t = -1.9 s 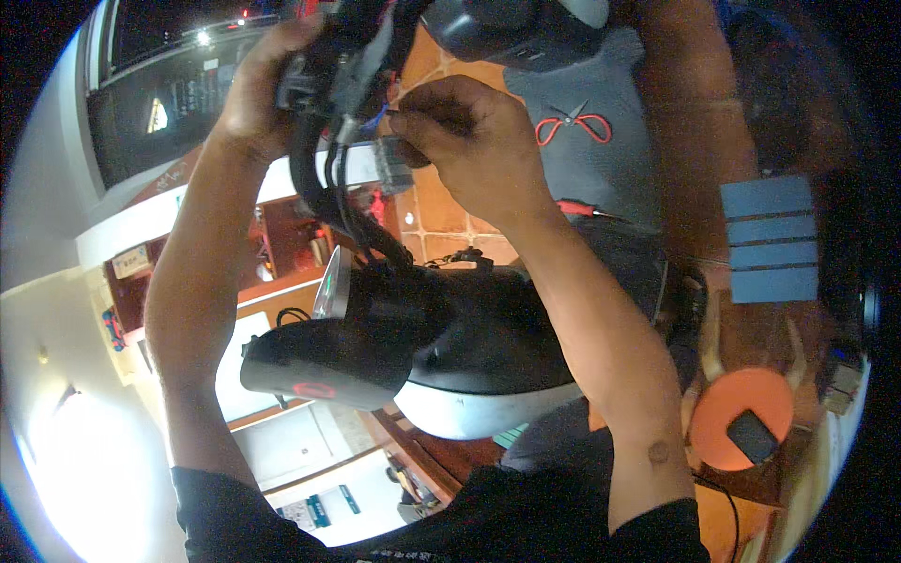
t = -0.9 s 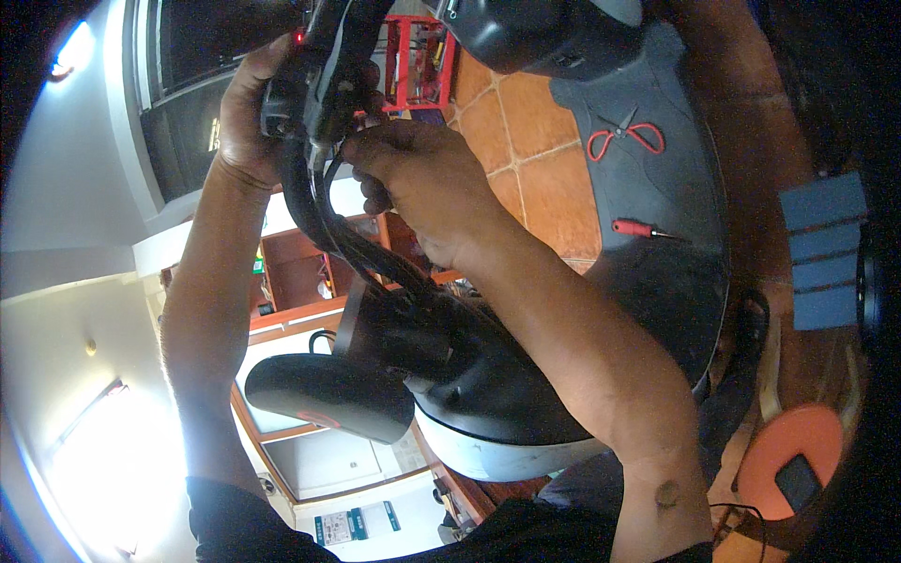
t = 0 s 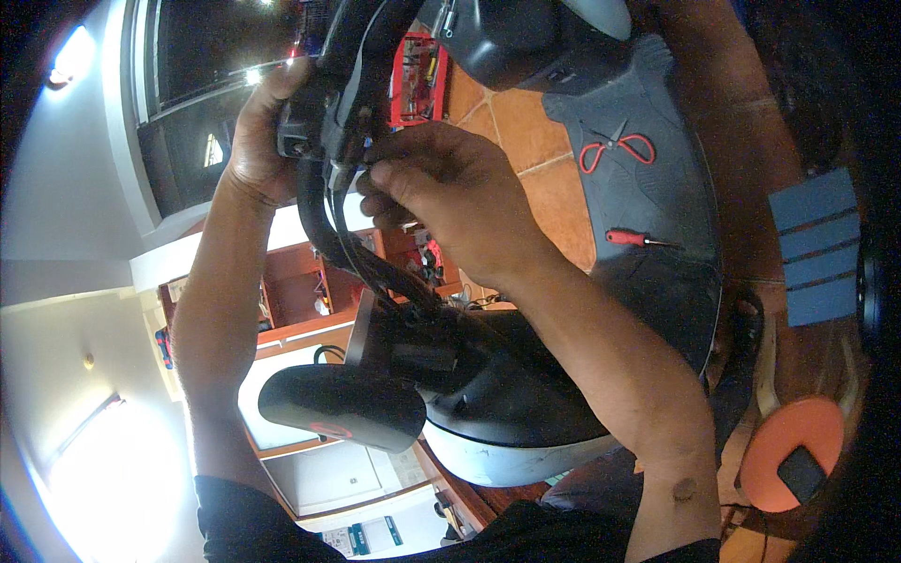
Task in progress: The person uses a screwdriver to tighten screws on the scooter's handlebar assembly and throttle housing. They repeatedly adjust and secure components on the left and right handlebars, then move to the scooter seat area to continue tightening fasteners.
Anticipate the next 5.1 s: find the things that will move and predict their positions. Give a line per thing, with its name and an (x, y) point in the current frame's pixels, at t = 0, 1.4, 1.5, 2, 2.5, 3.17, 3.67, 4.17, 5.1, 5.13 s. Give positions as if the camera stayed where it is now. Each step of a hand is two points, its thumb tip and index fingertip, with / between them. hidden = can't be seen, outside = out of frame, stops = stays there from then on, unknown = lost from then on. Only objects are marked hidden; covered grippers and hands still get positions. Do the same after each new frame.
red-handled screwdriver: (635, 238) (635, 238) (635, 238) (635, 238) (635, 238) (625, 238) (703, 186) (636, 182) (601, 183) (597, 185)
left hand: (287, 60)/(355, 73) (291, 70)/(355, 85) (296, 74)/(357, 87) (309, 75)/(372, 83) (270, 87)/(352, 89) (282, 93)/(357, 98) (297, 63)/(367, 69) (299, 58)/(367, 60) stops
right hand: (380, 169)/(370, 160) (352, 160)/(365, 168) (361, 161)/(368, 164) (378, 171)/(384, 159) (520, 211)/(528, 203) (636, 246)/(636, 229) (684, 220)/(783, 126) (644, 206)/(744, 194) (598, 209)/(755, 193) (593, 216)/(757, 197)

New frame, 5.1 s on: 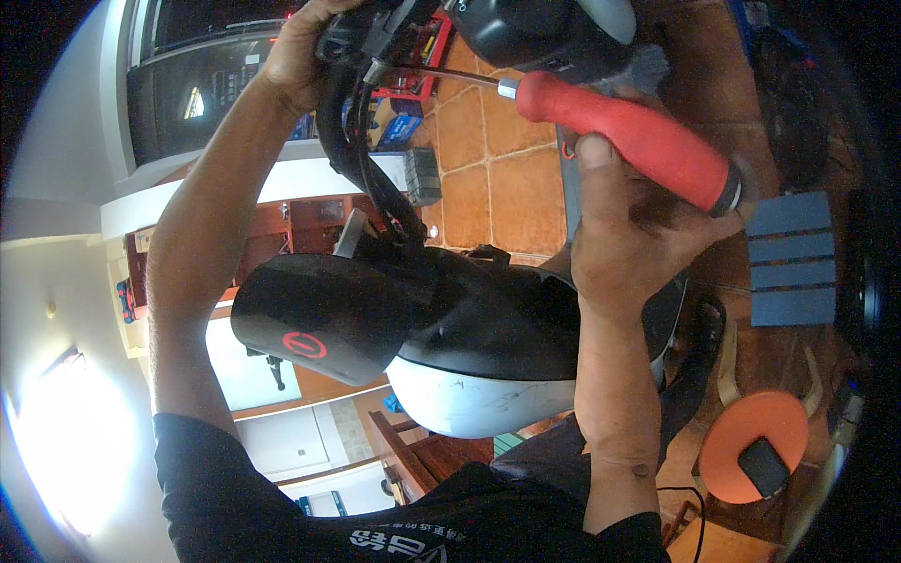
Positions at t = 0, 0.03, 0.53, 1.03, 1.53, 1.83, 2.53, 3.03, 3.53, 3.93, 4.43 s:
red-handled screwdriver: (598, 118) (595, 118) (595, 116) (575, 130) (608, 123) (610, 121) (599, 145) (598, 149) (593, 152) (620, 135) (608, 138)
left hand: outside/(407, 7) outside/(408, 6) outside/(413, 5) outside/(439, 18) outside/(452, 18) outside/(455, 21) outside/(453, 17) outside/(473, 20) outside/(481, 12) stops
right hand: (596, 130)/(722, 141) (592, 133)/(723, 142) (628, 155)/(726, 124) (679, 189)/(697, 151) (720, 155)/(711, 133) (718, 167)/(718, 132) (692, 209)/(707, 165) (693, 203)/(707, 172) (675, 215)/(684, 190) (711, 188)/(717, 178) (696, 201)/(712, 173)

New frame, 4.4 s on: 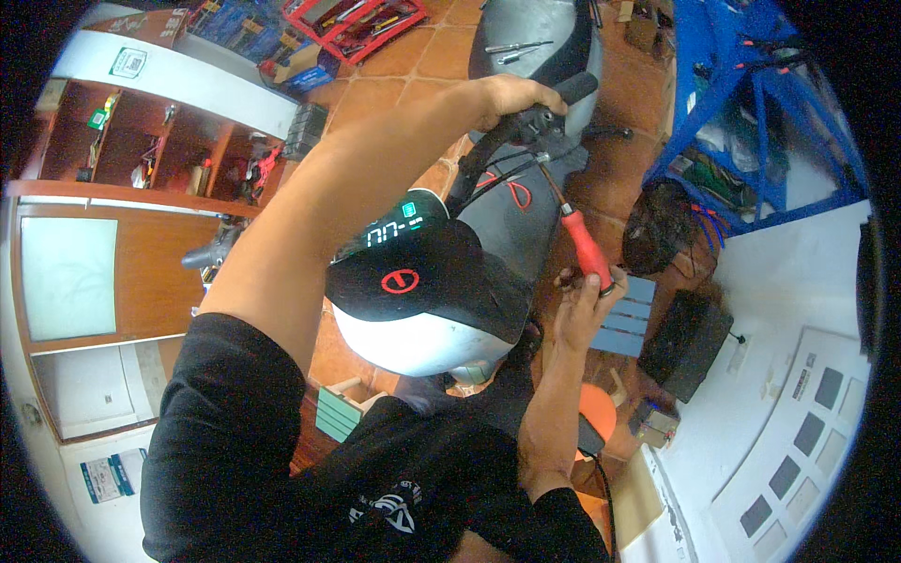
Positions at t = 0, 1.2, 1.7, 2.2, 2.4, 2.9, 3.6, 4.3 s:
right hand: (604, 271)/(609, 261) (609, 265)/(602, 256) (625, 265)/(622, 252) (611, 266)/(612, 256) (615, 263)/(614, 252) (608, 264)/(603, 258) (611, 263)/(605, 252) (621, 262)/(602, 259)

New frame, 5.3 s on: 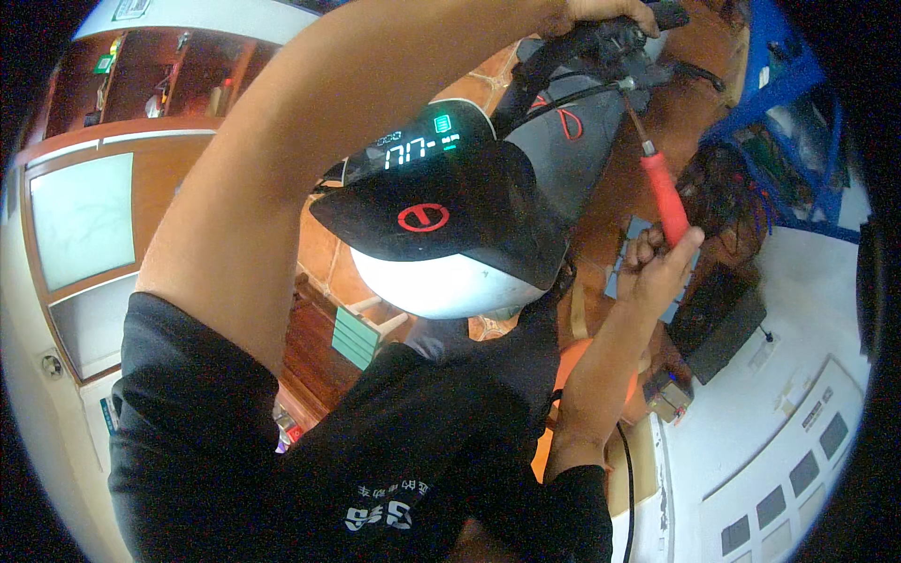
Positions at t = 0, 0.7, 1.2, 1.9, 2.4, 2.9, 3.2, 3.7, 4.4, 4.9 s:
right hand: (679, 241)/(682, 224) (700, 227)/(675, 213) (683, 228)/(694, 218) (691, 227)/(667, 212) (672, 227)/(689, 218) (698, 229)/(676, 219) (704, 229)/(681, 210) (699, 237)/(695, 224) (678, 243)/(698, 229) (696, 244)/(687, 225)

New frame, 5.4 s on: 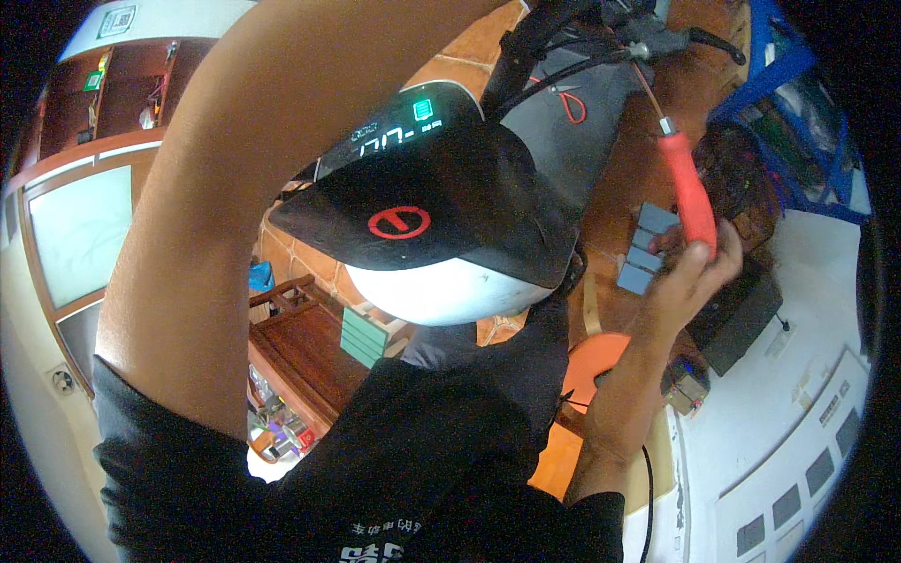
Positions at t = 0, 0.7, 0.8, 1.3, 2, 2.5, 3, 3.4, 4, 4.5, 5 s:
red-handled screwdriver: (676, 153) (670, 142) (675, 138) (666, 140) (664, 136) (650, 140) (638, 133) (650, 140) (665, 146) (679, 144) (686, 135)
left hand: outside outside outside outside outside outside/(622, 2) outside/(611, 1) stops
right hand: (722, 240)/(705, 216) (729, 225)/(711, 208) (722, 225)/(712, 207) (714, 214)/(694, 199) (719, 211)/(690, 194) (677, 210)/(695, 201) (679, 196)/(673, 188) (691, 211)/(690, 201) (703, 218)/(704, 203) (716, 214)/(722, 200) (723, 214)/(735, 195)

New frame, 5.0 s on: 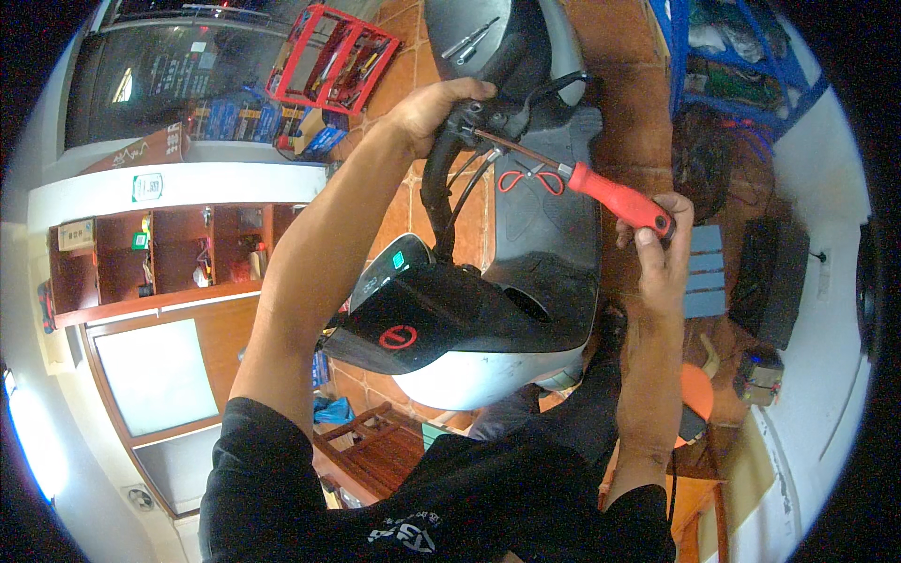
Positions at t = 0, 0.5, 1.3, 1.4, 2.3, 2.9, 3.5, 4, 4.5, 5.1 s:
red-handled screwdriver: (586, 180) (584, 187) (583, 191) (587, 186) (583, 191) (585, 187) (589, 181) (584, 199) (583, 185) (580, 189)
left hand: (491, 90)/(495, 103) (494, 91)/(495, 107) (498, 88)/(501, 105) (498, 86)/(503, 106) (499, 91)/(503, 111) (501, 94)/(503, 108) (504, 95)/(507, 109) (508, 96)/(512, 105) (501, 99)/(506, 109) (501, 90)/(502, 104)
right hand: (644, 222)/(654, 197) (648, 225)/(657, 204) (633, 235)/(657, 209) (634, 231)/(658, 209) (629, 236)/(654, 216) (639, 221)/(643, 211) (651, 210)/(638, 204) (660, 225)/(642, 224) (652, 215)/(638, 213) (633, 241)/(652, 216)

